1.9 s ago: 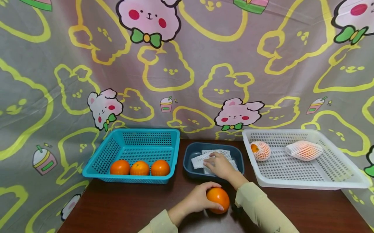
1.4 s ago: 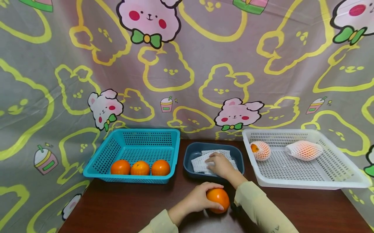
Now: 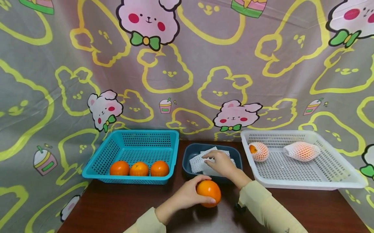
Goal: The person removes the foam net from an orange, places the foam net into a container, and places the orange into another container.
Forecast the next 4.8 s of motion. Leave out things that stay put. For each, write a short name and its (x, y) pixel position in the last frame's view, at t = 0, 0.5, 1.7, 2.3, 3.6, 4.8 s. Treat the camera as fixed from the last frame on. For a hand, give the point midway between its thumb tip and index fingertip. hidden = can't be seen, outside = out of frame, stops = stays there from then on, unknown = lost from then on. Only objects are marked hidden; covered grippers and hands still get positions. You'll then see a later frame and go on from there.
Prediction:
orange: (209, 193) (191, 184) (154, 155) (142, 150) (140, 154) (139, 153)
left hand: (213, 189) (195, 179) (157, 151) (144, 146) (142, 155) (140, 150)
right hand: (203, 160) (194, 161) (172, 164) stops

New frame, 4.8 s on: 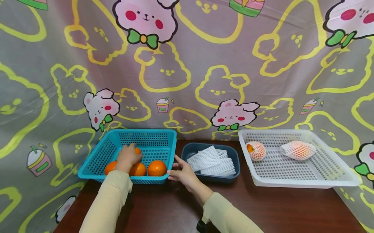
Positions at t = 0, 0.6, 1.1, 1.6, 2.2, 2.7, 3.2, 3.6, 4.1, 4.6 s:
left hand: (137, 150) (143, 142) (150, 142) (167, 145) (187, 152) (211, 160) (232, 165) (248, 170) (252, 169) (252, 168)
right hand: (170, 164) (175, 161) (189, 152) (209, 148) (243, 147) (256, 148) (255, 150) (255, 152) (257, 153) (258, 155)

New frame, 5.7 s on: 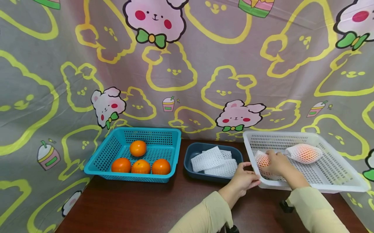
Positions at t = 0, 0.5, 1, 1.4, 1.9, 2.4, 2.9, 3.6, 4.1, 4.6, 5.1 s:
orange: (264, 162) (263, 164) (264, 165) (264, 161) (266, 155) (258, 157) (246, 170) (231, 185) (225, 189) (223, 192) (224, 195)
white foam net: (264, 161) (263, 163) (264, 163) (263, 160) (265, 154) (258, 155) (245, 169) (231, 184) (225, 190) (223, 194) (224, 196)
left hand: (257, 170) (256, 170) (257, 170) (256, 170) (254, 169) (248, 179) (233, 188) (223, 185) (218, 186) (218, 190) (221, 188)
right hand: (265, 161) (262, 164) (262, 164) (263, 161) (264, 155) (254, 156) (240, 168) (225, 184) (223, 183) (223, 187) (223, 188)

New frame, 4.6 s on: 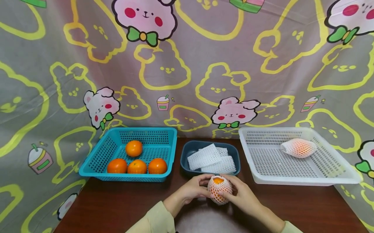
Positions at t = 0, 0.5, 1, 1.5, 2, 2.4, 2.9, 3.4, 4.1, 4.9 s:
orange: (220, 190) (221, 192) (222, 196) (223, 197) (222, 196) (222, 198) (223, 198) (222, 199) (219, 199) (219, 198)
left hand: (214, 187) (218, 185) (218, 187) (217, 185) (221, 190) (219, 190) (221, 189) (220, 192) (217, 188) (218, 188)
right hand: (219, 184) (219, 185) (221, 187) (224, 186) (222, 187) (222, 191) (224, 188) (224, 191) (222, 192) (223, 189)

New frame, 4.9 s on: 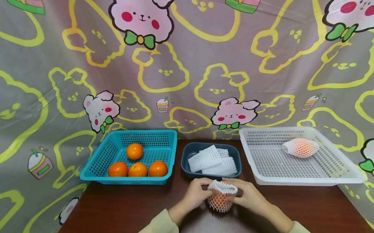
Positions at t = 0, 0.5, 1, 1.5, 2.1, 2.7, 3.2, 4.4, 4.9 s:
orange: (220, 200) (217, 199) (214, 198) (214, 197) (211, 197) (210, 196) (209, 197) (208, 194) (205, 187)
white foam net: (221, 195) (219, 193) (219, 189) (217, 189) (216, 164) (210, 158) (207, 162) (208, 162) (211, 165)
left hand: (219, 190) (218, 189) (217, 189) (217, 197) (216, 196) (214, 197) (213, 198) (213, 193) (208, 184)
right hand: (224, 191) (224, 201) (221, 196) (219, 195) (220, 170) (219, 157) (214, 167) (216, 167) (212, 165)

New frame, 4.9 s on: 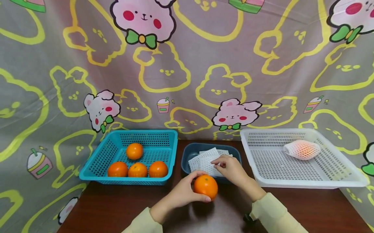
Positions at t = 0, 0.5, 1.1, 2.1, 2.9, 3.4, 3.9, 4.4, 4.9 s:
orange: (205, 188) (187, 172) (164, 160) (150, 150) (150, 154) (148, 156) (149, 156) (150, 156) hidden
left hand: (209, 185) (189, 169) (165, 156) (149, 146) (150, 152) (149, 154) (148, 153) (150, 150) (160, 145)
right hand: (212, 166) (205, 166) (186, 170) (170, 165) (170, 166) (171, 165) (171, 166) (172, 166) (181, 165)

